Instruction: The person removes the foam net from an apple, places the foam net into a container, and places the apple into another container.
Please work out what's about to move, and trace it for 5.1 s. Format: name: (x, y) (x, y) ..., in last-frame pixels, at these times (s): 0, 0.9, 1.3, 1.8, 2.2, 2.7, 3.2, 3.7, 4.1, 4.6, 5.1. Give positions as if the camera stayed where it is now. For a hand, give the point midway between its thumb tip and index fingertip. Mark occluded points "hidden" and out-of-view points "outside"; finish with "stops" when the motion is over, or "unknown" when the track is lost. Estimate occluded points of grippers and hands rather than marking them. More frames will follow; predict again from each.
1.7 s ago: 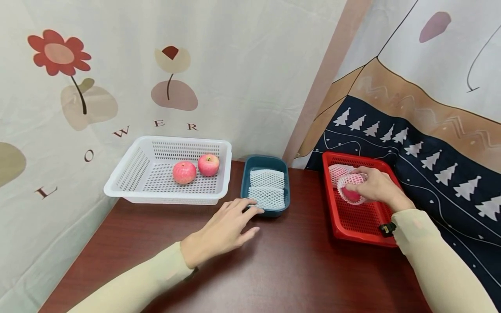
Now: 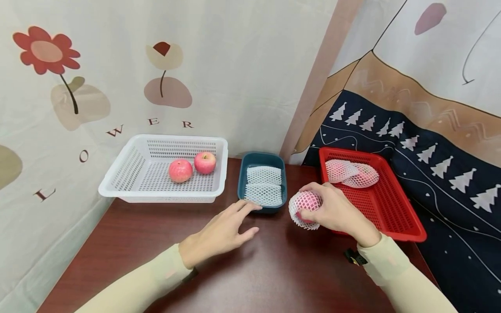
red apple: (307, 208) (290, 231) (285, 236) (285, 234) (283, 234) (283, 236) (284, 236) (282, 236) (280, 232) (277, 231) (273, 228)
white foam net: (305, 210) (288, 232) (283, 238) (283, 235) (282, 235) (282, 238) (283, 237) (280, 237) (279, 233) (277, 231) (273, 228)
left hand: (252, 219) (244, 223) (241, 224) (240, 224) (243, 226) (247, 230) (251, 233) (255, 236) (257, 236) (256, 233) (255, 231)
right hand: (294, 204) (278, 227) (274, 232) (273, 227) (284, 222) (277, 233) (277, 237) (275, 238) (272, 235) (268, 233) (264, 230)

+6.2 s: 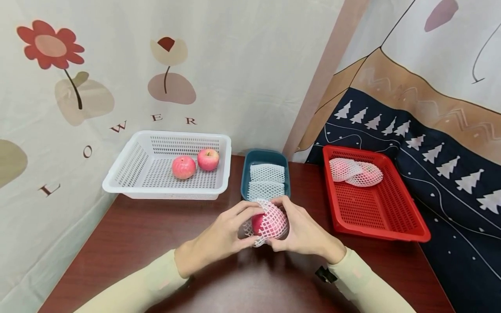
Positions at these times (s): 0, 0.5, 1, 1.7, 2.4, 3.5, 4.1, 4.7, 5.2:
red apple: (268, 223) (265, 223) (260, 219) (255, 216) (249, 210) (241, 207) (239, 208) stops
white foam net: (272, 222) (273, 222) (270, 219) (268, 216) (274, 212) (273, 189) (266, 173) (261, 178) (262, 182)
left hand: (256, 227) (256, 227) (252, 224) (250, 218) (246, 212) (237, 208) stops
right hand: (261, 223) (260, 222) (261, 219) (271, 215) (277, 210) (282, 187) (273, 168) (260, 186) (261, 191)

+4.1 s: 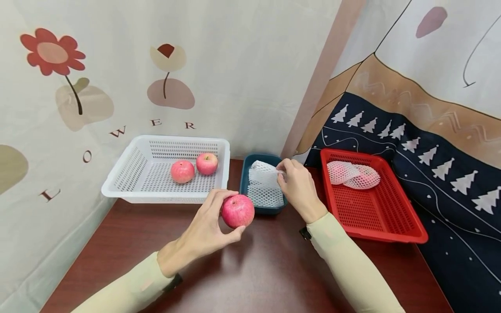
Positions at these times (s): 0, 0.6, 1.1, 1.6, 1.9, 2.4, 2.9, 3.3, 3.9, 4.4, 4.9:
red apple: (238, 211) (236, 213) (237, 213) (238, 213) (239, 213) (237, 211) (232, 204) (230, 200) (225, 192) (221, 184) (217, 177)
white foam net: (265, 176) (259, 181) (261, 185) (261, 184) stops
left hand: (234, 213) (232, 214) (234, 214) (234, 214) (235, 213) (232, 210) (229, 205) (226, 201) (221, 192) (216, 181) (213, 174)
right hand: (272, 171) (259, 189) (260, 194) (262, 191) (265, 190) (269, 192) (271, 192) (273, 195) (275, 200) (276, 204) (280, 206)

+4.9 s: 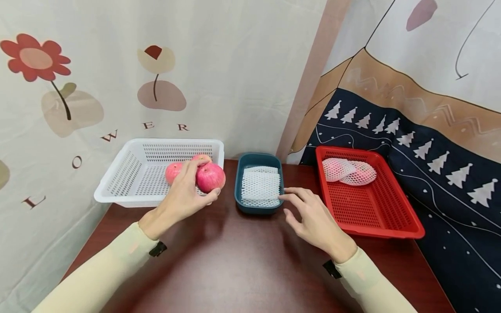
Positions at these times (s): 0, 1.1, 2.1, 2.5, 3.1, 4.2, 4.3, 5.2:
red apple: (211, 178) (205, 174) (206, 174) (206, 175) (204, 178) (196, 185) stops
left hand: (207, 176) (201, 172) (201, 175) (201, 176) (200, 179) (197, 183) (198, 183) (199, 175)
right hand: (275, 205) (285, 204) (294, 200) (298, 197) (300, 192) (304, 182) (304, 181) (313, 176)

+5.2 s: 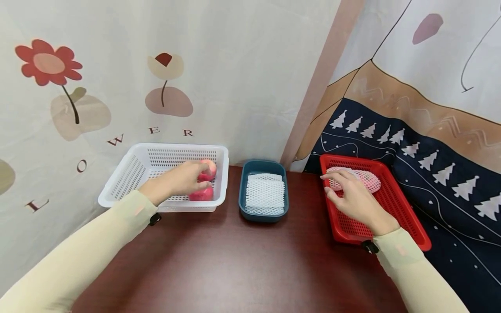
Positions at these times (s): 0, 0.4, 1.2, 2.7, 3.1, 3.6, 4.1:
left hand: (204, 181) (203, 183) (205, 192) (223, 215) (227, 220) (231, 225) (233, 231)
right hand: (319, 185) (323, 184) (332, 177) (331, 175) (328, 176) (327, 178) (327, 186)

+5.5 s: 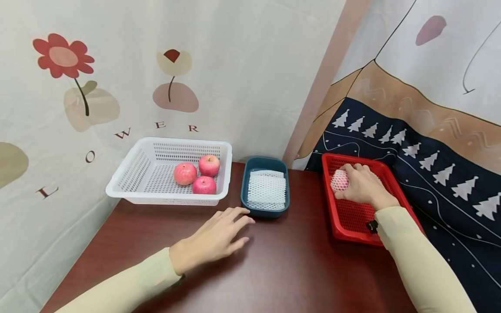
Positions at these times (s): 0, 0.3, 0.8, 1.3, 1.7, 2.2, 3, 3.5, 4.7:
apple wrapped in foam net: (342, 181) (342, 181) (338, 183) (323, 193) (308, 204) (295, 217) (284, 228) (284, 231) (288, 230)
left hand: (244, 232) (244, 231) (241, 226) (235, 224) (232, 222) (226, 223) (220, 225) (219, 224) (224, 222)
right hand: (332, 182) (332, 181) (331, 184) (316, 194) (301, 205) (286, 219) (276, 229) (276, 232) (281, 231)

